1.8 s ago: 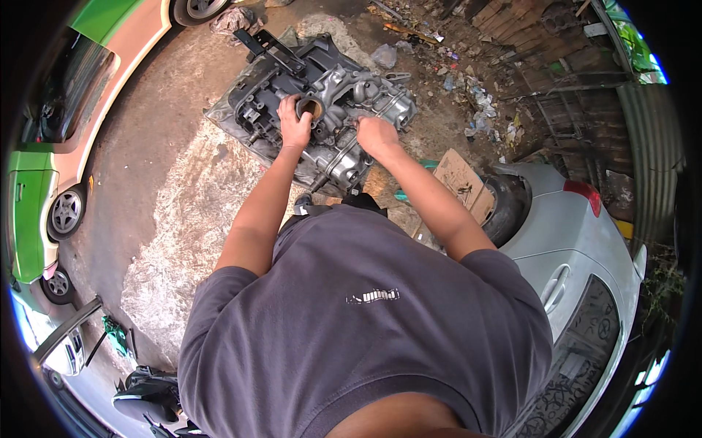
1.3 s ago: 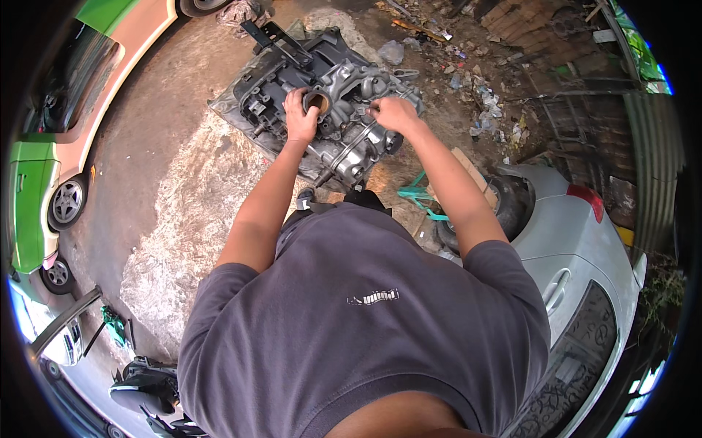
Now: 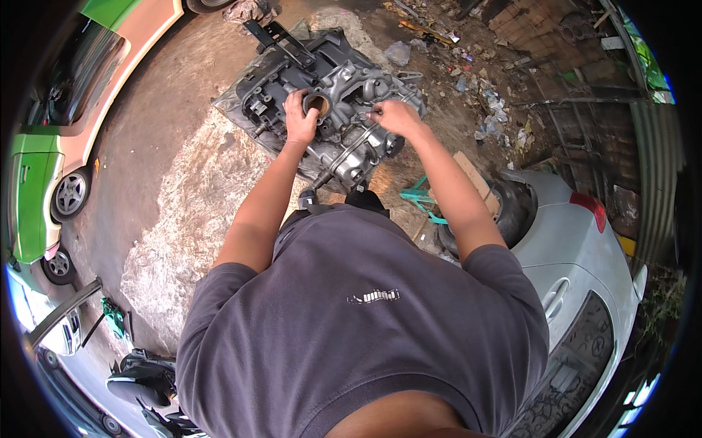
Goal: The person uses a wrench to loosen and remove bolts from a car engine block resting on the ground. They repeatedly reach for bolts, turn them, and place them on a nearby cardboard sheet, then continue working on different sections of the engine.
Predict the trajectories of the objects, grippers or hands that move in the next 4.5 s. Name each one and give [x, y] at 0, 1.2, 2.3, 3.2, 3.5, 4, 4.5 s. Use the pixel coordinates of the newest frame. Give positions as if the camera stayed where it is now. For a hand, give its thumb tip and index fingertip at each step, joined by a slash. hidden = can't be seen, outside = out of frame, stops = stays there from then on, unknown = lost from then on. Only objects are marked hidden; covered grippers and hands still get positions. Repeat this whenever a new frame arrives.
right hand: [367, 117]/[375, 113] [364, 120]/[369, 119] [362, 117]/[365, 111] [362, 114]/[370, 105] [360, 115]/[367, 106] [371, 127]/[373, 132] [366, 115]/[369, 109]

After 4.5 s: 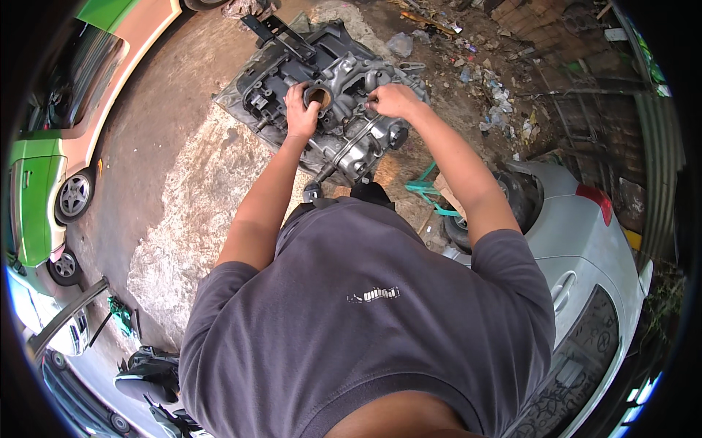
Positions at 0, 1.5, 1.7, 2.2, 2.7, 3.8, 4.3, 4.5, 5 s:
right hand: [368, 107]/[371, 101] [363, 106]/[369, 97] [362, 108]/[368, 101] [371, 122]/[372, 122] [366, 106]/[369, 99] [366, 104]/[378, 104] [360, 108]/[368, 103] [362, 107]/[370, 109] [373, 122]/[373, 124]

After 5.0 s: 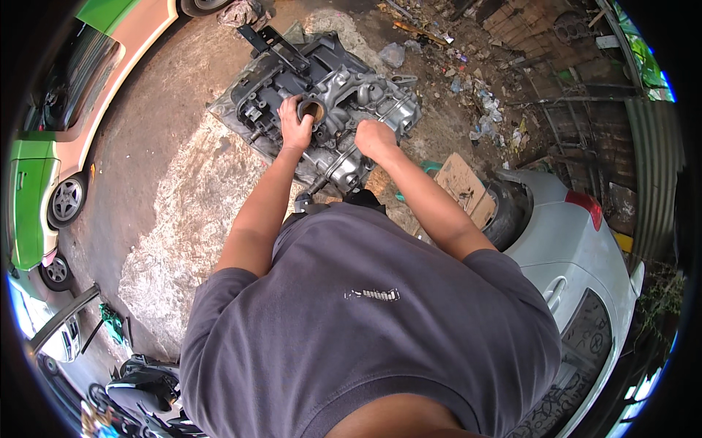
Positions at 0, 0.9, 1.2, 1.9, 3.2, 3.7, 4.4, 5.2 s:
small metal socket wrench: [358, 126] [360, 123] [366, 112] [358, 116] [363, 120] [364, 119] [406, 110] [474, 236]
left hand: [311, 115]/[302, 97] [312, 118]/[302, 99] [314, 119]/[302, 100] [313, 119]/[301, 100] [312, 119]/[303, 100] [314, 119]/[302, 99] [322, 100]/[321, 83] [455, 172]/[456, 164]
right hand: [365, 134]/[365, 136] [360, 126]/[368, 128] [366, 115]/[367, 109] [355, 124]/[361, 116] [363, 126]/[364, 121] [363, 126]/[365, 119] [409, 117]/[404, 106] [472, 239]/[470, 234]

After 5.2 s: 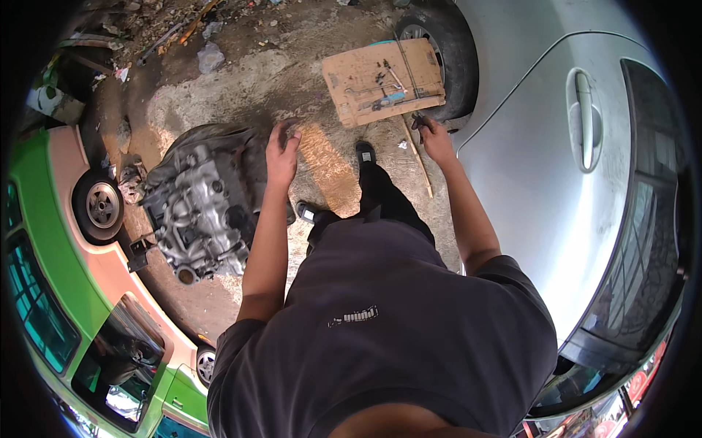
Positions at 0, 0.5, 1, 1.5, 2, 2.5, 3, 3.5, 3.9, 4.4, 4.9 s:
small metal socket wrench: [420, 122] [384, 108] [381, 111] [379, 110] [395, 97] [385, 102] [380, 105] [376, 109] [319, 174] [261, 234] [215, 242]
left hand: [297, 135]/[293, 121] [341, 114]/[338, 108] [332, 131]/[328, 128] [331, 139]/[326, 134] [328, 146]/[324, 140] [325, 155]/[322, 145] [320, 158]/[318, 146] [279, 177]/[271, 160] [226, 241]/[220, 227] [205, 266]/[193, 256] [199, 268]/[193, 258]
right hand: [421, 128]/[415, 123] [383, 114]/[387, 106] [383, 118]/[378, 109] [379, 114]/[380, 105] [390, 99]/[387, 98] [380, 103]/[384, 100] [378, 108]/[379, 105] [367, 91]/[366, 102] [300, 159]/[305, 164] [238, 232]/[245, 225] [200, 251]/[210, 240]

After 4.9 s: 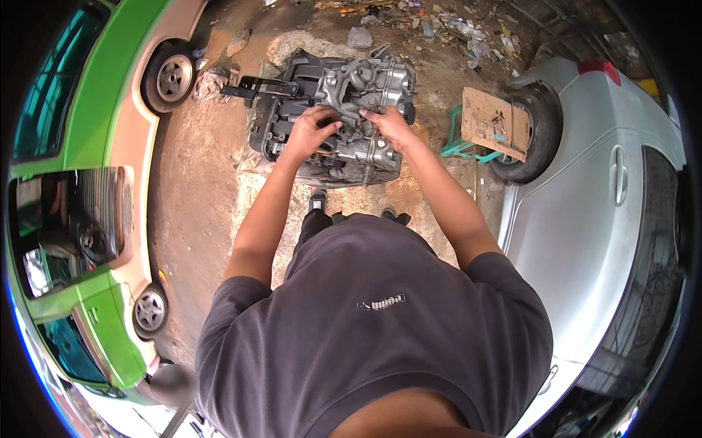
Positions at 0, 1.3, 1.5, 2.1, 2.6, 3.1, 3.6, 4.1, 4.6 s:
small metal socket wrench: [376, 117] [387, 116] [389, 117] [392, 112] [393, 114] [390, 138] [389, 139] [393, 141] [402, 147]
left hand: [340, 125]/[336, 115] [343, 115]/[338, 109] [344, 113]/[339, 107] [346, 116]/[341, 108] [347, 116]/[341, 108] [341, 137]/[343, 124] [341, 149]/[351, 139] [348, 141]/[356, 128] [351, 136]/[358, 121]
right hand: [359, 112]/[363, 116] [382, 124]/[387, 110] [380, 126]/[382, 117] [386, 118]/[393, 110] [381, 114]/[391, 109] [378, 139]/[380, 136] [377, 140]/[385, 142] [377, 142]/[388, 141] [388, 146]/[398, 147]

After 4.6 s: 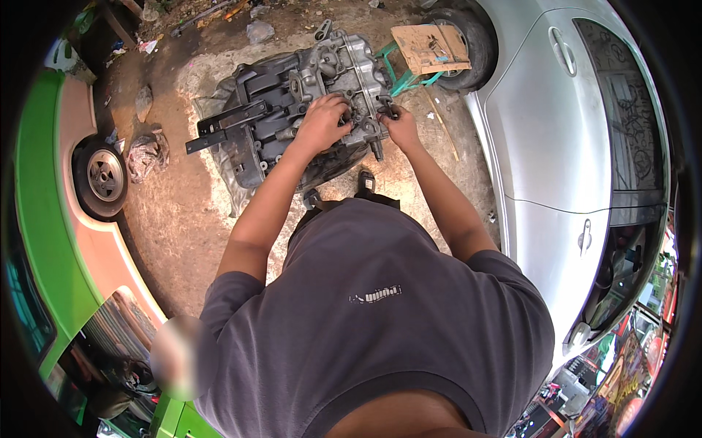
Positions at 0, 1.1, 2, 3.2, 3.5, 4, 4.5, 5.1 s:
small metal socket wrench: [389, 111] [380, 118] [385, 101] [365, 116] stops
left hand: [348, 124]/[346, 107] [358, 115]/[353, 108] [329, 107]/[315, 91] [339, 122]/[332, 96] [339, 123]/[331, 95] stops
right hand: [378, 115]/[385, 112] [366, 111]/[365, 111] [375, 102]/[371, 101] [359, 122]/[360, 111] [359, 120]/[361, 110] [356, 123]/[358, 112] stops

